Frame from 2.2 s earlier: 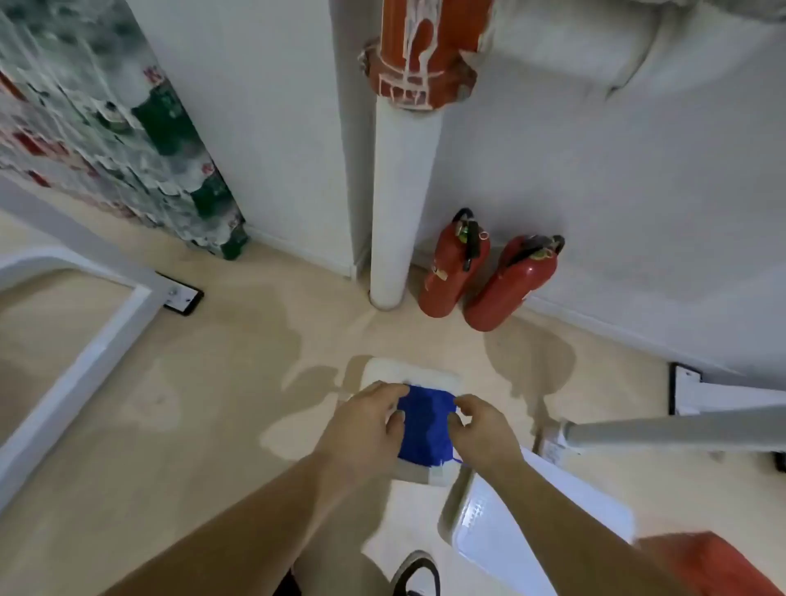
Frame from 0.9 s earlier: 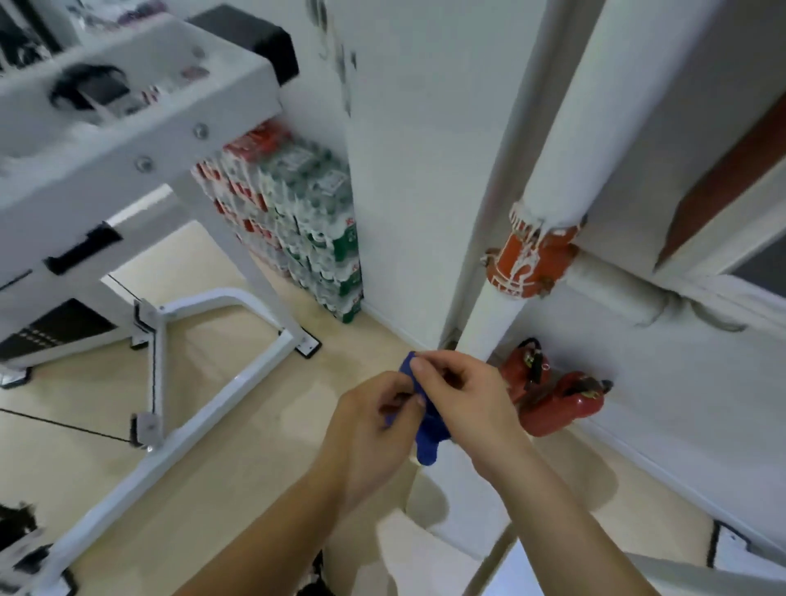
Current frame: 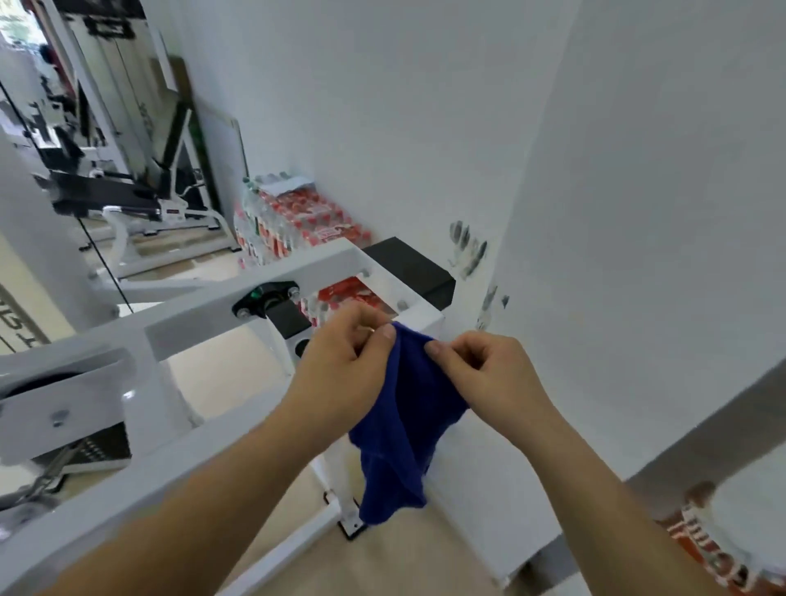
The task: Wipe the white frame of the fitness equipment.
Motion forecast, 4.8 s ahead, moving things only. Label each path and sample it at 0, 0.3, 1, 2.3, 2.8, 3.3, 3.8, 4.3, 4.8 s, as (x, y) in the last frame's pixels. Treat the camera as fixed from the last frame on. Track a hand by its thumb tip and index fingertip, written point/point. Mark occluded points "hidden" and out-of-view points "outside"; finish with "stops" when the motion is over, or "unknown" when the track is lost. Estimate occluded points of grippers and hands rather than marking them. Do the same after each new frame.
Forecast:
blue cloth: (403, 418) (403, 300) (428, 315) (437, 323) (395, 291) (385, 270) (389, 286) (374, 261) (385, 273)
left hand: (387, 321)/(394, 324) (371, 227)/(375, 229) (431, 324)/(407, 296) (451, 297)/(418, 308) (373, 236)/(365, 242) (383, 275)/(390, 268) (388, 299)/(391, 285) (364, 268)/(373, 258) (371, 275)/(380, 266)
right hand: (430, 343)/(433, 363) (424, 247)/(416, 250) (398, 263)/(398, 252) (398, 265)/(399, 251) (399, 251)/(405, 258) (403, 245)/(403, 254) (402, 243)/(400, 253) (389, 236)/(400, 249) (393, 234)/(402, 250)

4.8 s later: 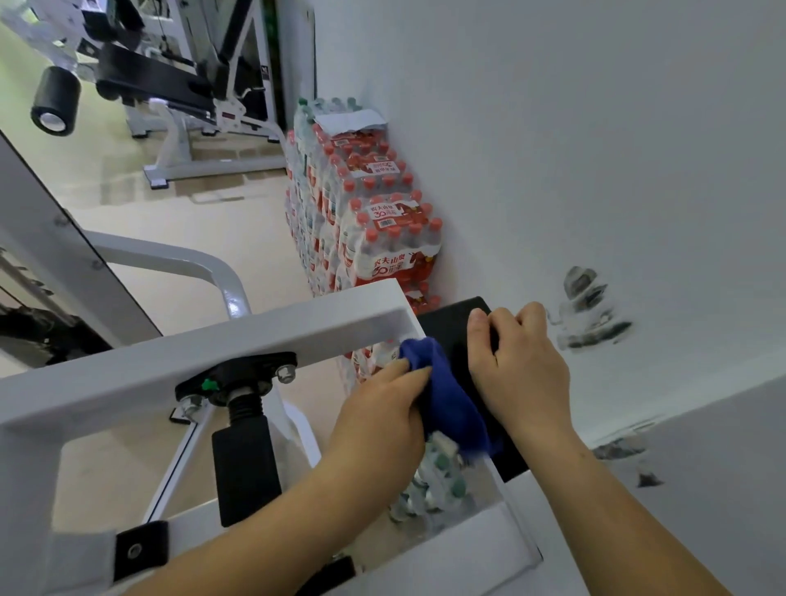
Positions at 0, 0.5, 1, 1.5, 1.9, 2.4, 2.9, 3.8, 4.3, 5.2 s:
blue cloth: (447, 396) (454, 412) (436, 439) (365, 300) (381, 303) (370, 302) (403, 295) (361, 339) (377, 338) (377, 338)
left hand: (420, 391)/(442, 375) (452, 406)/(460, 415) (426, 415)/(446, 404) (365, 316)/(375, 270) (379, 304)/(394, 271) (369, 314)/(372, 279) (394, 333)/(411, 269) (352, 353)/(392, 324) (375, 348)/(403, 326) (374, 353)/(395, 336)
right hand: (481, 314)/(489, 342) (485, 314)/(492, 343) (468, 324)/(478, 339) (421, 299)/(429, 312) (425, 299)/(427, 318) (423, 301)/(426, 326) (429, 304)/(433, 332) (430, 297)/(430, 318) (435, 323)/(433, 306) (433, 325)/(436, 308)

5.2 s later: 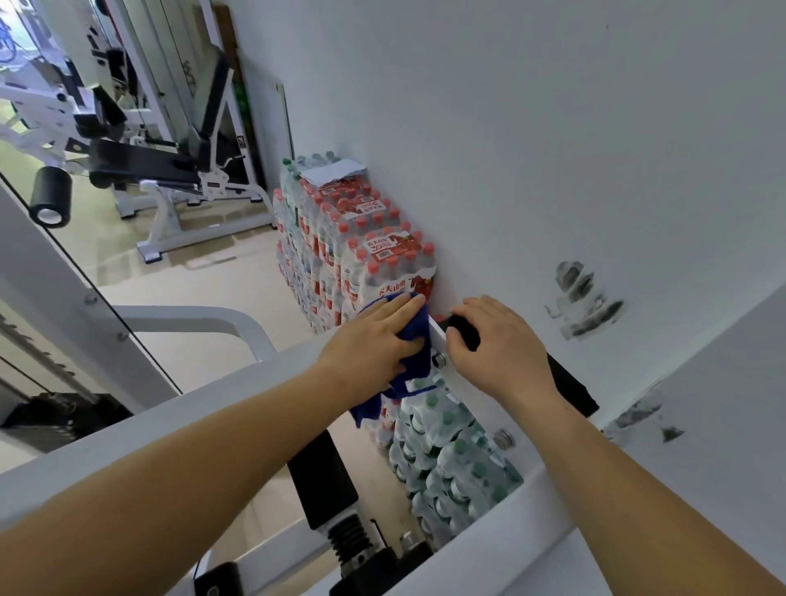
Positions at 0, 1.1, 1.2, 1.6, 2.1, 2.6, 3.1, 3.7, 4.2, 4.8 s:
blue cloth: (405, 350) (350, 385) (397, 397) (566, 513) (511, 544) outside outside outside outside outside
left hand: (405, 363)/(420, 346) (333, 377)/(354, 362) (374, 397)/(400, 368) (583, 504)/(533, 453) (533, 551)/(504, 484) outside outside outside outside/(107, 562) outside
right hand: (454, 327)/(452, 314) (447, 339)/(446, 338) (477, 361)/(470, 346) (524, 402)/(505, 382) (511, 415)/(502, 378) (466, 497)/(458, 469) (304, 578)/(310, 539) (280, 520)/(293, 494) (243, 515)/(272, 435) (301, 486)/(299, 464)

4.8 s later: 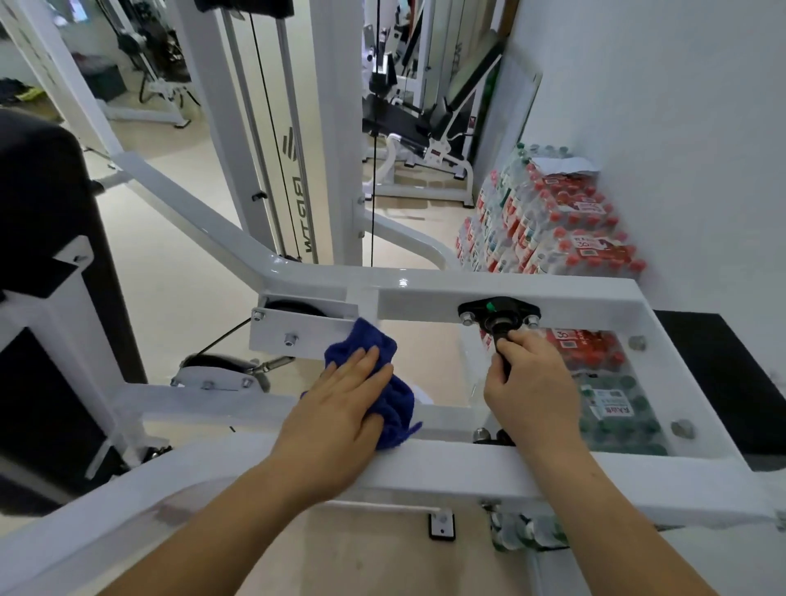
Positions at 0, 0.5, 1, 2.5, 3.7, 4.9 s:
blue cloth: (375, 381) (374, 372) (351, 325) (290, 311) (334, 344) (281, 341)
left hand: (374, 402)/(390, 352) (387, 383)/(378, 337) (326, 327)/(343, 292) (255, 330)/(267, 290) (317, 334)/(319, 331) (278, 306)/(284, 296)
right hand: (500, 360)/(500, 348) (489, 354)/(495, 354) (411, 305)/(417, 297) (351, 278)/(367, 268) (341, 276)/(349, 289) (343, 285)/(351, 286)

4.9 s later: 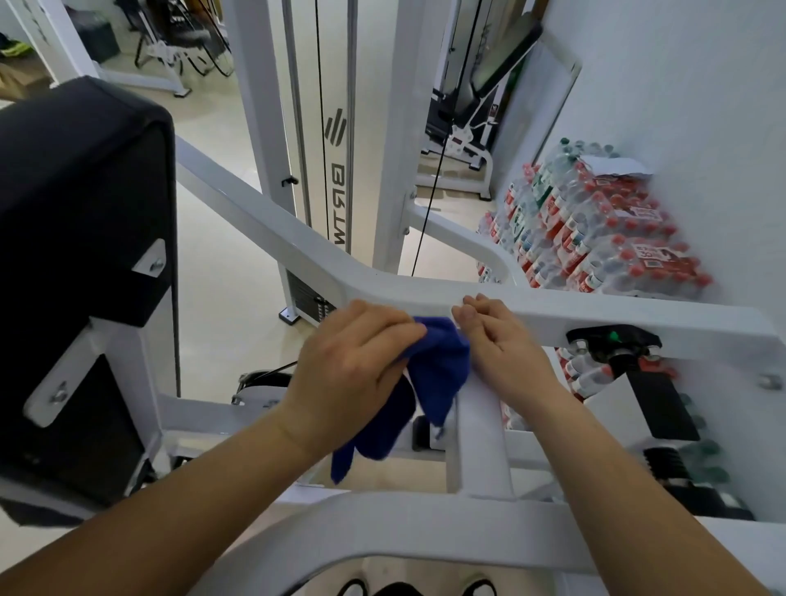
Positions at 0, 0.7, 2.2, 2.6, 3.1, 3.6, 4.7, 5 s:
blue cloth: (415, 381) (386, 344) (367, 365) (438, 418) (436, 431) (442, 438) (499, 437) (514, 372)
left hand: (412, 339)/(413, 325) (372, 326)/(379, 295) (358, 373)/(345, 375) (446, 375)/(440, 363) (450, 426)/(449, 411) (445, 449)/(458, 429) (509, 434)/(512, 392) (557, 335)/(549, 289)
right hand: (463, 309)/(456, 305) (463, 309)/(458, 302) (451, 312)/(450, 308) (456, 316)/(450, 307) (515, 430)/(505, 413) (564, 475)/(578, 508) (633, 477)/(604, 466) (630, 370)/(615, 349)

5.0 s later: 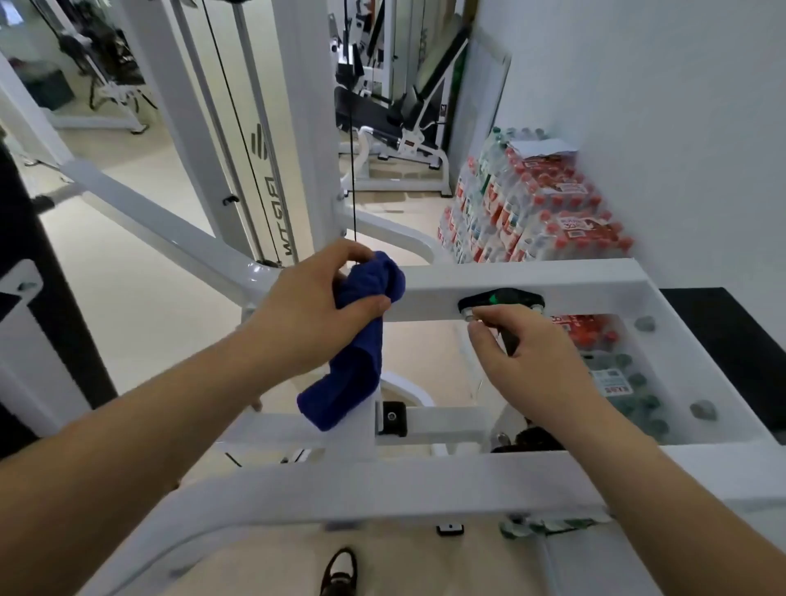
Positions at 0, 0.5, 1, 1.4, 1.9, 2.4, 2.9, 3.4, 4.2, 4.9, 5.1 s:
blue cloth: (354, 338) (431, 264) (385, 293) (315, 289) (242, 279) (208, 253) (213, 250) (237, 247) (218, 259) (205, 243) (202, 240)
left hand: (389, 298)/(380, 257) (434, 273)/(438, 248) (393, 269)/(405, 245) (319, 273)/(322, 265) (241, 261)/(254, 237) (191, 231)/(189, 213) (202, 237)/(199, 215) (240, 263)/(232, 234) (205, 249)/(184, 236) (193, 250)/(176, 229) (203, 255)/(185, 230)
right hand: (475, 324)/(470, 308) (463, 268)/(471, 284) (453, 261)/(472, 279) (365, 252)/(372, 253) (268, 258)/(276, 274) (263, 257)/(272, 265) (259, 265)/(268, 268) (258, 267)/(269, 264) (260, 260)/(269, 270) (239, 277)/(238, 268) (238, 280)/(234, 270)

